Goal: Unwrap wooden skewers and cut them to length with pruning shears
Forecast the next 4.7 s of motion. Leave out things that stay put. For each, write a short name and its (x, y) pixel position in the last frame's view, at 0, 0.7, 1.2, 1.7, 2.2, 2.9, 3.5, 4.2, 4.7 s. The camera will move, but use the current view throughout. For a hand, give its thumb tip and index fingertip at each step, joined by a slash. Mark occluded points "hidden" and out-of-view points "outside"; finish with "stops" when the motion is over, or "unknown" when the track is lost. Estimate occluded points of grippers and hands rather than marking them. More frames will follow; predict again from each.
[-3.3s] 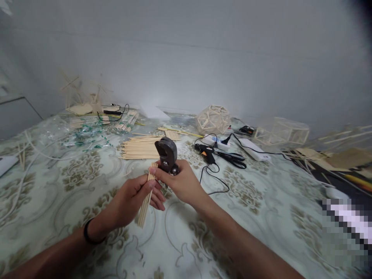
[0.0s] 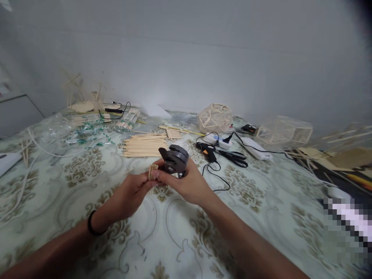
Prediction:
black pruning shears: (174, 160) (186, 143) (169, 154) (169, 148) (231, 149) (201, 168) (174, 181) (184, 194) (185, 195)
bundle of wooden skewers: (152, 175) (149, 176) (131, 160) (123, 155) (125, 159) (131, 161) (138, 166) (164, 187) (163, 188)
single wooden skewer: hidden hidden hidden hidden (187, 151) (174, 165) (141, 162) hidden hidden
left hand: (157, 181)/(151, 197) (154, 176)/(162, 183) (140, 156)/(142, 162) (131, 150)/(135, 156) (131, 149)/(136, 155) (135, 153)/(142, 158) (144, 165)/(150, 168) (166, 197)/(165, 207) (164, 198)/(165, 208)
right hand: (152, 173)/(153, 173) (169, 150)/(169, 155) (172, 158)/(171, 158) (166, 155)/(167, 155) (208, 146)/(212, 148) (182, 170)/(185, 171) (158, 192)/(162, 191) (171, 197)/(172, 202) (172, 197)/(171, 198)

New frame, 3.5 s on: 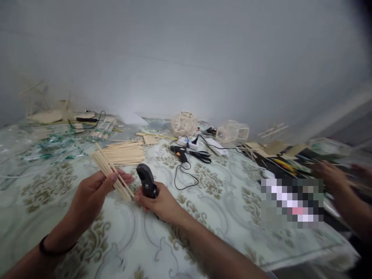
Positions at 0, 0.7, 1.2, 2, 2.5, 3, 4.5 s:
black pruning shears: (148, 184) (156, 194) (156, 195) (158, 197) (159, 200) (167, 190) (173, 188)
bundle of wooden skewers: (112, 175) (138, 191) (138, 192) (143, 197) (143, 196) (144, 198) (139, 191)
left hand: (118, 173)/(125, 175) (141, 200)/(141, 210) (140, 201)/(142, 211) (147, 206)/(154, 215) (149, 209)/(157, 212) (150, 209)/(158, 216) (142, 199)/(151, 208)
right hand: (133, 197)/(138, 196) (145, 199)/(145, 203) (146, 199)/(144, 200) (151, 201)/(148, 200) (147, 202)/(149, 199) (155, 197)/(150, 198) (155, 187)/(150, 182)

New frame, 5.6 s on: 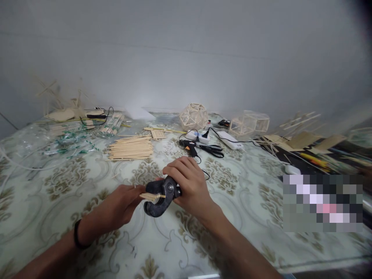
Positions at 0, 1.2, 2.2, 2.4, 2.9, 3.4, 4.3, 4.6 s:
black pruning shears: (166, 193) (168, 191) (178, 175) (186, 186) (183, 191) (170, 169) (178, 162) (179, 161)
bundle of wooden skewers: (148, 197) hidden (150, 202) (152, 194) (153, 196) (152, 205) (158, 193) (158, 192)
right hand: (164, 176)/(162, 177) (168, 173)/(175, 186) (152, 183)/(157, 190) (152, 190)/(157, 195) (151, 196)/(153, 200) (151, 180)/(164, 190) (160, 168)/(168, 180) (160, 167)/(168, 179)

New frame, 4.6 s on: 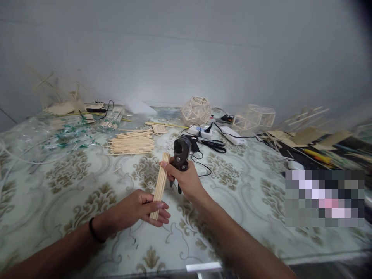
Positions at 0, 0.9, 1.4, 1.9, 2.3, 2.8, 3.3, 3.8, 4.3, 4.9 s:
black pruning shears: (181, 156) (186, 154) (190, 156) (191, 155) (195, 152) (232, 141) (192, 151) (191, 154) (191, 156) (183, 160)
bundle of wooden skewers: (160, 187) (161, 182) (163, 180) (161, 181) (162, 180) (156, 173) (160, 177) (162, 176) (163, 179) (157, 185)
left hand: (166, 204)/(168, 212) (165, 198)/(165, 206) (162, 197)/(164, 203) (161, 196)/(163, 203) (162, 197)/(162, 205) (155, 186)/(154, 195) (157, 187)/(156, 197) (160, 192)/(159, 198) (163, 196)/(167, 202) (161, 193)/(165, 202)
right hand: (161, 162)/(169, 174) (164, 160)/(171, 171) (166, 161)/(170, 170) (168, 160)/(172, 172) (171, 158)/(177, 165) (208, 138)/(208, 142) (171, 153)/(176, 160) (169, 156)/(172, 164) (166, 160)/(174, 172) (160, 165)/(165, 175)

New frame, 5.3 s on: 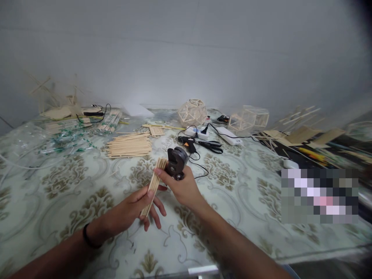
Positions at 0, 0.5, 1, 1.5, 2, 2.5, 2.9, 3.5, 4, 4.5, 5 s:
black pruning shears: (177, 163) (175, 165) (177, 168) (175, 175) (175, 175) (173, 171) (173, 167) (187, 153) (175, 165) (174, 174) (174, 174)
bundle of wooden skewers: (153, 189) (154, 184) (150, 181) (153, 183) (152, 183) (151, 184) (149, 181) (146, 174) (150, 179) (151, 180) (150, 182)
left hand: (155, 191)/(163, 194) (157, 193)/(153, 207) (150, 187)/(143, 204) (149, 189)/(144, 204) (148, 190)/(142, 205) (150, 191)/(140, 203) (146, 187)/(139, 199) (147, 184)/(145, 197) (146, 185)/(145, 200) (145, 187)/(140, 202) (146, 188)/(138, 200)
right hand: (155, 169)/(158, 177) (156, 171)/(159, 178) (182, 168)/(172, 160) (178, 168)/(173, 167) (173, 163)/(175, 168) (179, 164)/(180, 171) (181, 168)/(178, 169) (172, 158)/(171, 165) (177, 167)/(173, 159) (174, 161)/(174, 163) (175, 160)/(179, 168)

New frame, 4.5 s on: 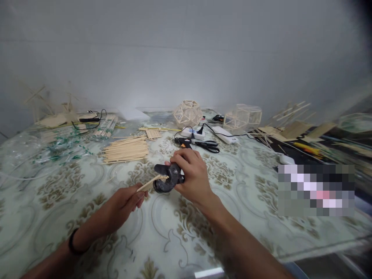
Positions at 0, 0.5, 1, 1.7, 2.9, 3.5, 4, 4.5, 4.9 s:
black pruning shears: (170, 177) (170, 177) (185, 154) (180, 160) (149, 181) (157, 170) stops
bundle of wooden skewers: (148, 184) (147, 187) (142, 175) (152, 186) (140, 190) (142, 184) (143, 186) (145, 189) (145, 189)
left hand: (142, 191)/(138, 207) (143, 193)/(135, 206) (141, 187)/(138, 201) (152, 199)/(150, 213) (146, 196)/(154, 201) (148, 196)/(156, 202) (148, 197)/(156, 204) (150, 201)/(158, 209) (143, 194)/(145, 200)
right hand: (169, 164)/(170, 166) (171, 162)/(175, 170) (175, 161)/(186, 173) (155, 170)/(161, 177) (139, 187)/(138, 191) (156, 175)/(160, 167) (147, 174)/(140, 172) (140, 186)/(137, 191) (141, 186)/(139, 190)

